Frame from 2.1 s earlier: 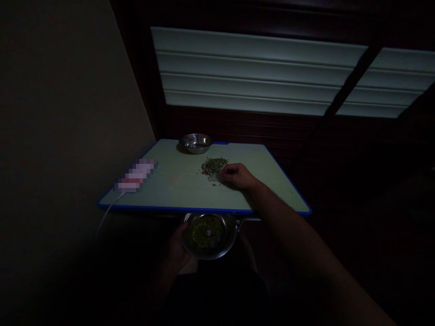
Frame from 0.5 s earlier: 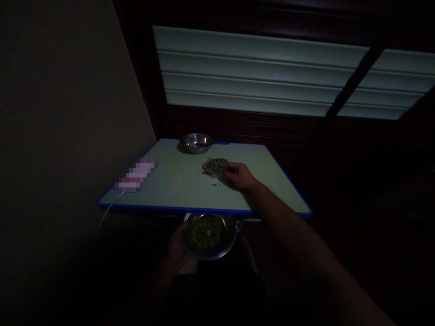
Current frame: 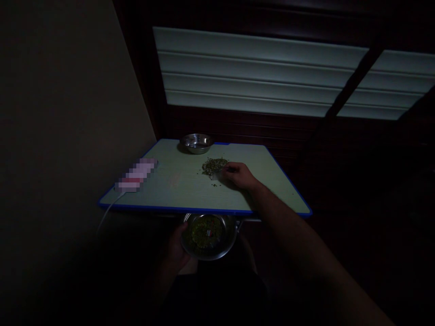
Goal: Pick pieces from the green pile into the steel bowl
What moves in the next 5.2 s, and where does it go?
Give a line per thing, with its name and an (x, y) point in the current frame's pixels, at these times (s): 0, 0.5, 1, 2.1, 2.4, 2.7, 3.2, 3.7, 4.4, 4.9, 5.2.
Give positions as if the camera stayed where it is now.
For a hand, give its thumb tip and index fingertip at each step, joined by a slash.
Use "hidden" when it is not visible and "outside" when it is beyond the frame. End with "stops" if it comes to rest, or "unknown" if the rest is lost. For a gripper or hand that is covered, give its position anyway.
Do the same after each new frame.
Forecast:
clear plastic scraper: (217, 173) (216, 175) (214, 175) (213, 181) (223, 167) (220, 169) stops
right hand: (222, 173)/(223, 174) (222, 175)/(222, 176) (221, 177)/(221, 176) (219, 182)/(219, 180) (227, 169)/(226, 170) (225, 171)/(223, 171) stops

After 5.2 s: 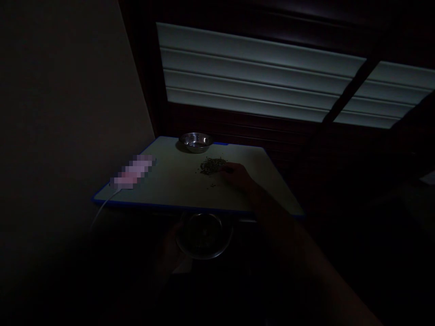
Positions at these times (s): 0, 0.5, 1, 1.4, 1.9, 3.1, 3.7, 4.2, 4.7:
clear plastic scraper: (217, 170) (212, 176) (217, 172) (215, 172) (216, 173) (212, 177) (208, 183) (213, 178) (216, 183)
right hand: (221, 174)/(219, 173) (220, 173)/(219, 173) (220, 173)/(221, 174) (220, 173)/(220, 174) (220, 174)/(221, 175) (218, 179)/(218, 178) (214, 184)/(215, 183) (222, 179)/(222, 179) (222, 187)/(224, 186)

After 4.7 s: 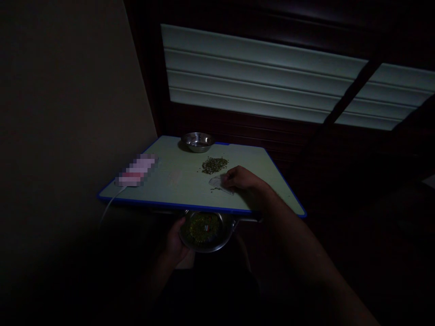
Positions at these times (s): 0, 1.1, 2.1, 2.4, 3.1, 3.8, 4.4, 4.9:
clear plastic scraper: (217, 183) (203, 198) (216, 174) (228, 165) (226, 170) (219, 173) stops
small bunch of green beans: (215, 190) (204, 205) hidden hidden hidden hidden hidden hidden
right hand: (223, 187)/(226, 186) (211, 204)/(216, 203) (221, 176)/(225, 173) (231, 168)/(234, 165) (230, 171)/(231, 172) (224, 173)/(227, 176) (222, 175)/(226, 177) (221, 176)/(225, 179)

